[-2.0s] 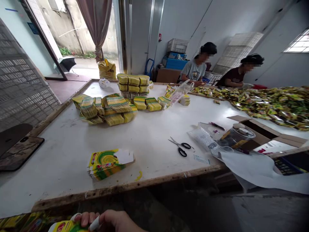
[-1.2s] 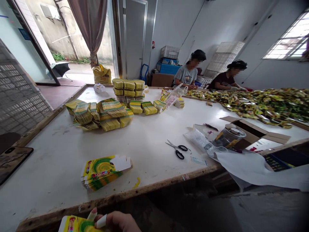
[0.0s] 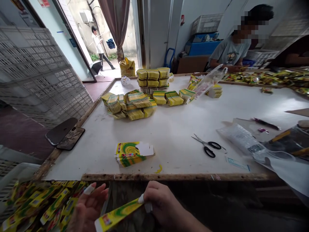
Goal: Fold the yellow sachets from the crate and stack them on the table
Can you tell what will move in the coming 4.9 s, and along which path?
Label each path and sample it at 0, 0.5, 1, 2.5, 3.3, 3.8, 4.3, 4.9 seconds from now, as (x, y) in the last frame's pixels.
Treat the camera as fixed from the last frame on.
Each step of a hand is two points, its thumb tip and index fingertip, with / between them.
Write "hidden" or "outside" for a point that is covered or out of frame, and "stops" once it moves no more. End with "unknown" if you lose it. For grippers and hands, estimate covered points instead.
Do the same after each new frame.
yellow and green carton: (120, 213) (144, 200) (153, 200) (134, 187) (127, 192) (80, 207) (88, 213) (88, 213)
left hand: (81, 198)/(94, 185) (147, 219)/(142, 186) (156, 213)/(143, 183) (137, 195)/(127, 176) (131, 201)/(121, 186) (88, 210)/(71, 207) (85, 210)/(67, 209) (132, 168)/(127, 140)
right hand: (149, 202)/(144, 209) (151, 207)/(149, 213) (150, 193)/(145, 179) (144, 188)/(138, 186) (136, 196)/(129, 173) (144, 181)/(137, 171) (150, 175)/(143, 171) (144, 156)/(134, 148)

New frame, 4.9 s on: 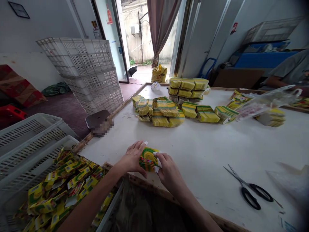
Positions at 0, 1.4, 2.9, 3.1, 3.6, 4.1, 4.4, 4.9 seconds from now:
yellow and green carton: (150, 157) (152, 153) (126, 194) (127, 192) (144, 184) (150, 200) (158, 187) (161, 193)
left hand: (146, 175)/(147, 144) (144, 172)/(132, 153) (113, 185)/(126, 183) (112, 192)/(128, 182) (139, 185)/(141, 184) (128, 192)/(135, 171) (161, 204)/(150, 175) (165, 204)/(155, 178)
right hand: (162, 168)/(154, 156) (169, 165)/(159, 150) (134, 213)/(134, 202) (136, 212)/(134, 201) (152, 197)/(149, 198) (165, 196)/(157, 196) (173, 189)/(173, 171) unknown

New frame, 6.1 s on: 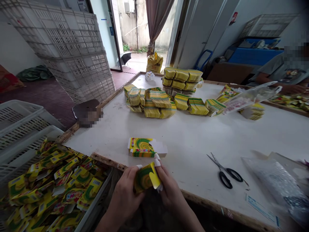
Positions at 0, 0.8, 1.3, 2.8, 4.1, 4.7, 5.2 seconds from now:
yellow and green carton: (146, 178) (142, 177) hidden (55, 197) stops
yellow and green carton: (145, 146) (145, 146) (141, 145) (131, 174) (148, 187) (151, 188) (146, 179)
right hand: (157, 181)/(153, 160) (151, 183)/(147, 167) (155, 153)/(149, 141) (136, 190)/(141, 187) (154, 172)/(150, 181) (145, 188)/(145, 183) (155, 183)/(148, 166)

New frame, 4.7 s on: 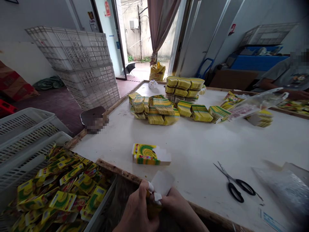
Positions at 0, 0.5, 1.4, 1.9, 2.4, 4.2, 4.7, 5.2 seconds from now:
yellow and green carton: (155, 197) (150, 187) (147, 190) (81, 186) hidden hidden hidden hidden
yellow and green carton: (149, 153) (149, 153) (149, 153) (144, 151) (146, 152) (130, 177) (143, 179) (155, 180)
left hand: (151, 210)/(152, 190) (146, 197)/(144, 175) (143, 196)/(143, 177) (89, 191)/(72, 181) (93, 209)/(94, 185) (110, 175)/(132, 165) (125, 177)/(138, 161) (155, 198)/(146, 169)
right hand: (150, 196)/(149, 192) (159, 192)/(152, 173) (150, 198)/(150, 174) (156, 160)/(152, 149) (156, 158)/(154, 148) unknown

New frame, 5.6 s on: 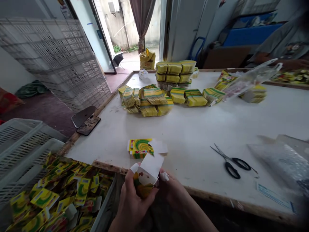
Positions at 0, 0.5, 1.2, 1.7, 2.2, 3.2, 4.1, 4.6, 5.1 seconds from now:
yellow and green carton: (146, 177) (153, 187) (146, 177) (141, 183) (116, 190) (70, 203) stops
yellow and green carton: (145, 146) (145, 146) (145, 146) (145, 146) (141, 146) (137, 176) (140, 171) (146, 170) (150, 173)
left hand: (152, 185)/(136, 166) (149, 193)/(147, 178) (144, 184)/(138, 167) (142, 187)/(138, 171) unknown
right hand: (159, 170)/(152, 178) (147, 185)/(144, 181) (155, 180)/(147, 162) (153, 188)/(144, 185) (153, 156)/(149, 145) (139, 191)/(139, 176) (158, 176)/(148, 176) (159, 175)/(163, 156) (151, 172)/(147, 164)

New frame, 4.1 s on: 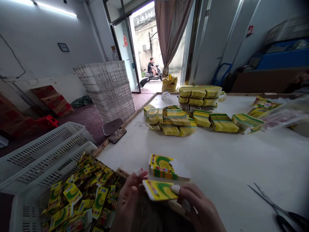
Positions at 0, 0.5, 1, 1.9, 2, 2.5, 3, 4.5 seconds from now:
yellow and green carton: (161, 190) (166, 191) (170, 195) (171, 206) (170, 207) (172, 210) (170, 204) (168, 204)
left hand: (135, 187)/(141, 174) (170, 213)/(160, 182) (169, 205)/(159, 183) (173, 225)/(165, 192) (173, 226)/(166, 194) (170, 228)/(169, 198) (165, 216)/(163, 191) (168, 217)/(165, 189)
right hand: (183, 199)/(172, 196) (183, 199)/(188, 179) (175, 193)/(169, 184) (177, 203)/(172, 195) (175, 202)/(169, 197) (169, 201)/(166, 200) (173, 205)/(169, 191) (175, 221)/(166, 201)

